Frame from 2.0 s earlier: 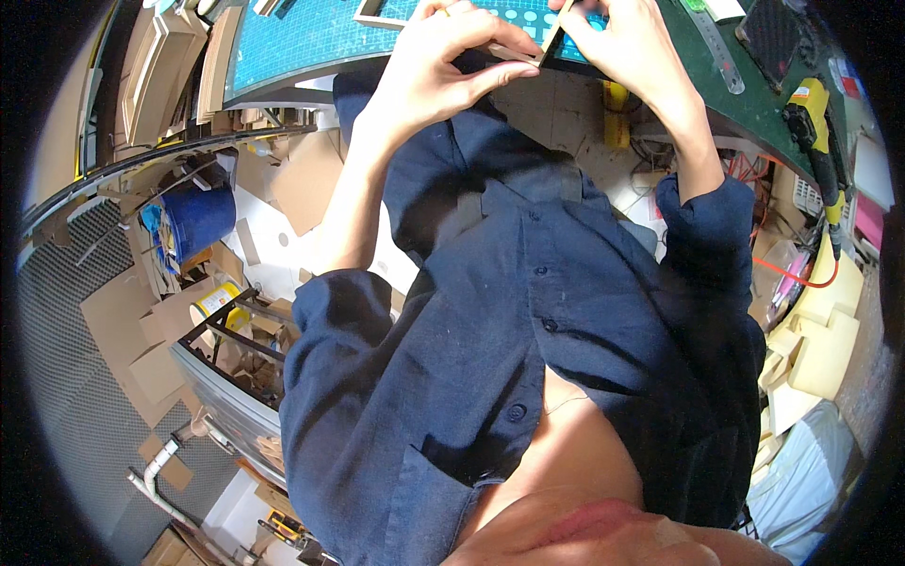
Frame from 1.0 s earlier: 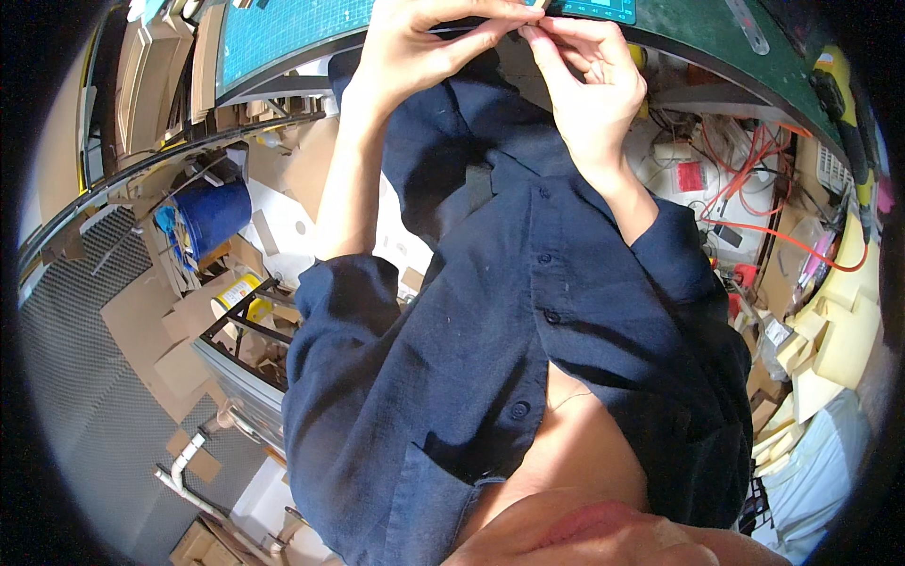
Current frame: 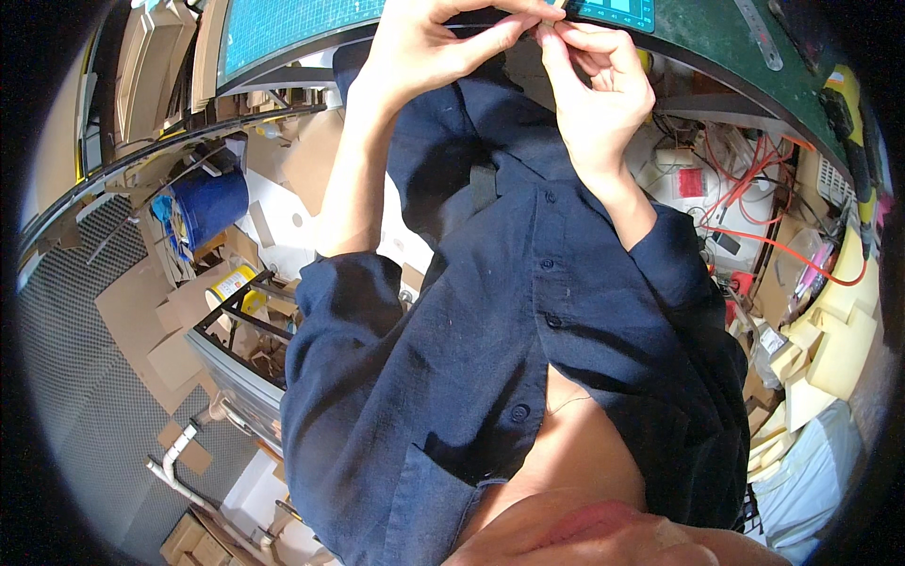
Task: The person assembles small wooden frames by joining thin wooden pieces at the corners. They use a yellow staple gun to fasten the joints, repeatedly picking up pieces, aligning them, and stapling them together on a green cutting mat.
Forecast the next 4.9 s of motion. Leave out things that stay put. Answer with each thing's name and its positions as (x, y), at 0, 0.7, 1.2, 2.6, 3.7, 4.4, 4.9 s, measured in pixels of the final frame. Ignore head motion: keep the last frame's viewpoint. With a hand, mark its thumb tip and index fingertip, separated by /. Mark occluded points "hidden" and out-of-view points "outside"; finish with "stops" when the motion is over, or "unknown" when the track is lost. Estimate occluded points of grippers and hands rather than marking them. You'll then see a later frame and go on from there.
three-sided wooden frame: (552, 8) (553, 0) (511, 4) (534, 4) (546, 2) stops
right hand: (543, 39)/(561, 29) (535, 39)/(549, 31) (532, 37)/(551, 30) (532, 35)/(550, 27) (532, 36)/(548, 27) (535, 32)/(562, 8) unknown

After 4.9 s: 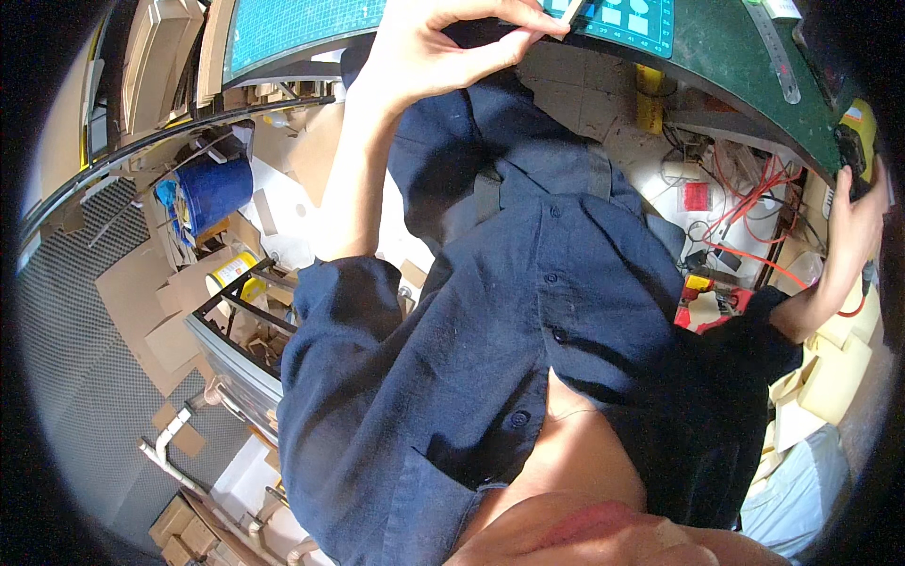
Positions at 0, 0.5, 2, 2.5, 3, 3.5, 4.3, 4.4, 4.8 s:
yellow staple gun: (855, 149) (859, 150) (672, 117) stops
three-sided wooden frame: (568, 14) (572, 14) (560, 24) (561, 26) (559, 26) (560, 26) (559, 26) (557, 27) (544, 27)
left hand: (523, 39)/(547, 24) (530, 42)/(553, 26) (522, 43)/(541, 26) (521, 41)/(541, 26) (520, 40)/(541, 26) (523, 40)/(545, 25) (517, 38)/(545, 25) (517, 38)/(545, 25) (518, 29)/outside

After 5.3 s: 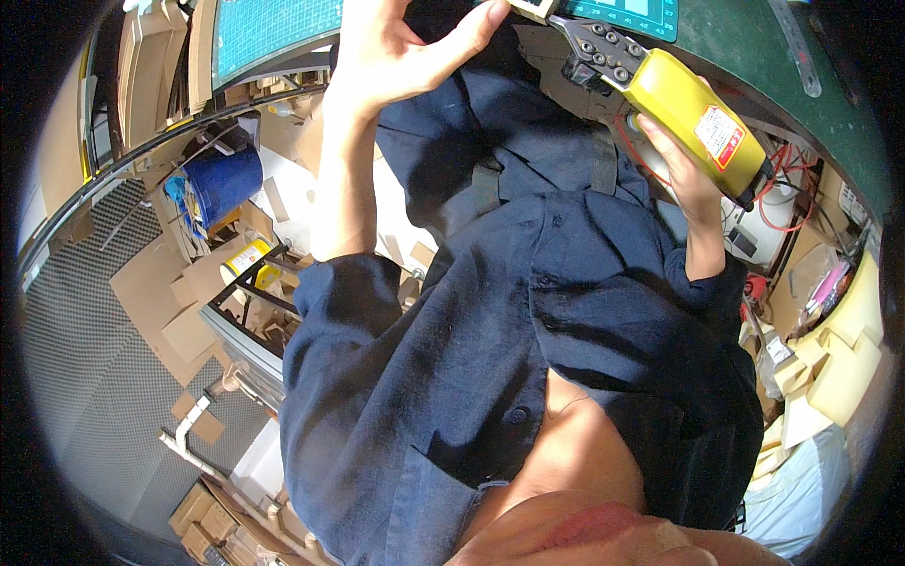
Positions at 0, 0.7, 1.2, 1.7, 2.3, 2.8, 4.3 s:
yellow staple gun: (680, 108) (684, 108) (886, 289) hidden hidden hidden hidden
three-sided wooden frame: (529, 8) (531, 8) outside outside hidden outside outside
left hand: (492, 10)/outside (500, 9)/outside (531, 26)/(528, 9) (499, 22)/outside unknown
right hand: (626, 118)/(645, 85) (635, 122)/(647, 89) (853, 275)/(875, 262) unknown

